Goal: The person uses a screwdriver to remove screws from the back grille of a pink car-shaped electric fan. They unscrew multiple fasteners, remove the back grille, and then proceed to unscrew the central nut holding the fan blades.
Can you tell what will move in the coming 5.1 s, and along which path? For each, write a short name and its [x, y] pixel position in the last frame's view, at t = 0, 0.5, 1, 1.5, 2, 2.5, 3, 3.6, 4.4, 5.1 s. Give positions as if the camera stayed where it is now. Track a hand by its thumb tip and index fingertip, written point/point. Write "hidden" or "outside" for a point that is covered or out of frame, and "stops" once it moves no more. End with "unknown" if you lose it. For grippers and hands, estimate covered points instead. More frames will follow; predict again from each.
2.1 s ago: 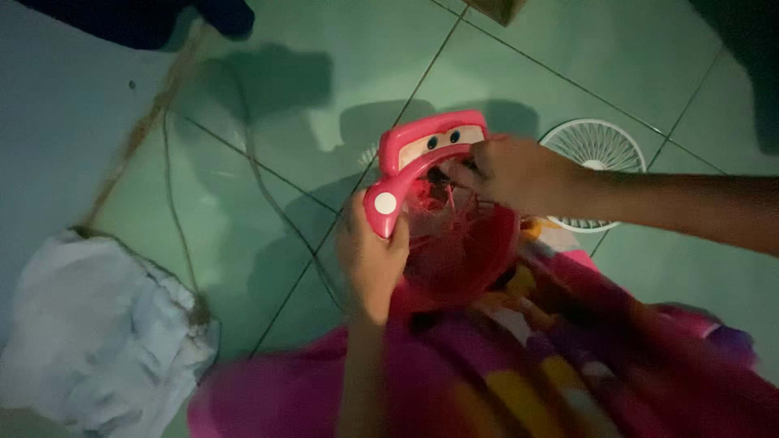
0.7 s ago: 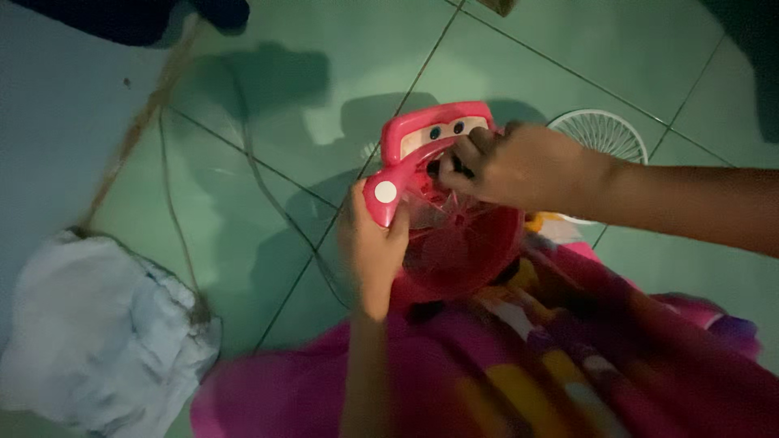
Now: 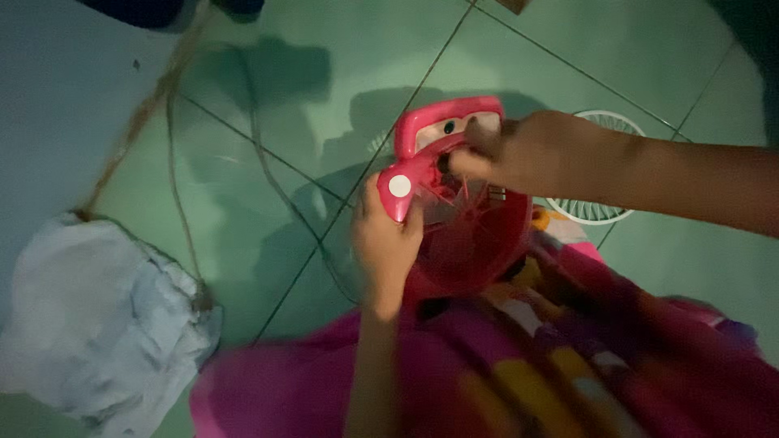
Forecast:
pink car-shaped electric fan: [458, 207] [460, 205] [459, 208] [459, 203] [458, 207] [460, 211] [461, 212] [408, 207] stops
black and orange screwdriver: [453, 161] [465, 152] [466, 153] [462, 159] [480, 170] [489, 153] [576, 145] [609, 127] [572, 138] [534, 145]
left hand: [416, 197]/[382, 175] [416, 198]/[383, 176] [415, 197]/[385, 178] [414, 194]/[379, 176] [412, 202]/[378, 178] [421, 196]/[386, 178] [414, 198]/[379, 177] [348, 204]/[329, 200] [341, 189]/[316, 169] [354, 209]/[328, 163]
right hand: [504, 162]/[470, 154] [465, 162]/[506, 153] [498, 158]/[476, 140] [493, 179]/[489, 149] [471, 191]/[463, 160] [469, 165]/[511, 163] [550, 166]/[587, 149] [637, 138]/[622, 148] [553, 178]/[582, 145] [524, 192]/[530, 164]

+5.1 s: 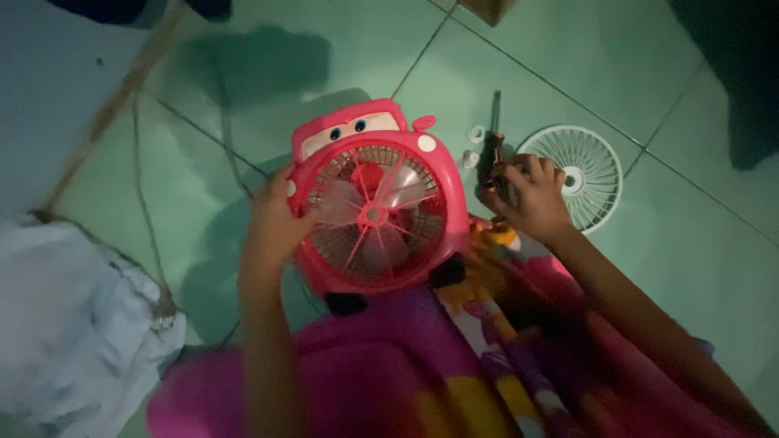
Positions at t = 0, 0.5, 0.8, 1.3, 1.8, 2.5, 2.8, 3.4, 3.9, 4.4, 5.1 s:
pink car-shaped electric fan: [374, 207] [330, 199] [330, 195] [338, 195] [381, 210] [372, 209] stops
black and orange screwdriver: [494, 156] [494, 141] stops
small white oval plastic hub piece: [470, 159] [470, 159] [470, 159] [468, 147] [467, 135] [332, 241] [337, 234] [351, 224] [379, 218] stops
round red plastic cap: [474, 188] [474, 188] [474, 188] [474, 188] hidden hidden hidden hidden hidden [480, 169] [498, 158]
left hand: [316, 211]/[290, 165] [265, 203]/[244, 155] [265, 196]/[239, 156] [269, 179]/[251, 154] [316, 188]/[293, 159] [371, 234]/[343, 191] [376, 235]/[358, 205] [376, 229]/[363, 209] stops
right hand: [489, 201]/[495, 174] [462, 211]/[464, 167] [459, 207]/[433, 187] [483, 174]/[467, 156] [488, 131]/[490, 121] [379, 232]/[371, 213] [375, 227]/[372, 209] [498, 186]/[497, 162] [464, 202]/[449, 173] [480, 182]/[471, 161] [496, 175]/[494, 146]

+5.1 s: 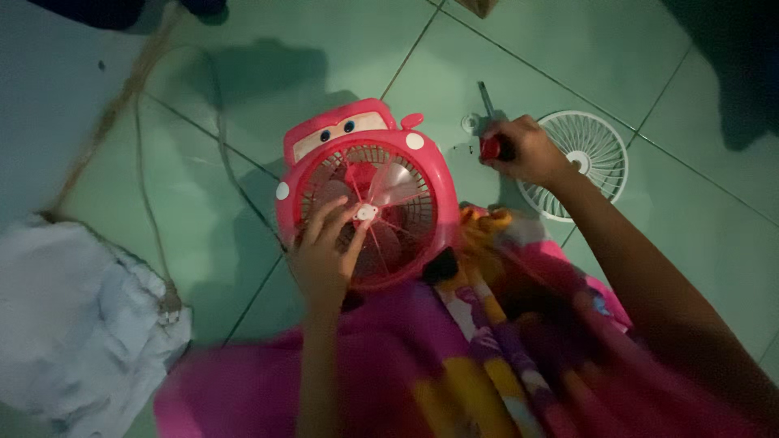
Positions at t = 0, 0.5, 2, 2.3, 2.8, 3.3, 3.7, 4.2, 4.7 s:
round red plastic cap: [492, 148] [483, 163] [479, 177] stops
right hand: [490, 166]/[487, 137] [473, 182]/[490, 154] [473, 163]/[475, 139] [466, 164]/[477, 137] [480, 165]/[480, 147] [425, 192]/[417, 185] [389, 208]/[379, 204] [386, 209]/[377, 200] [385, 223]/[368, 208]

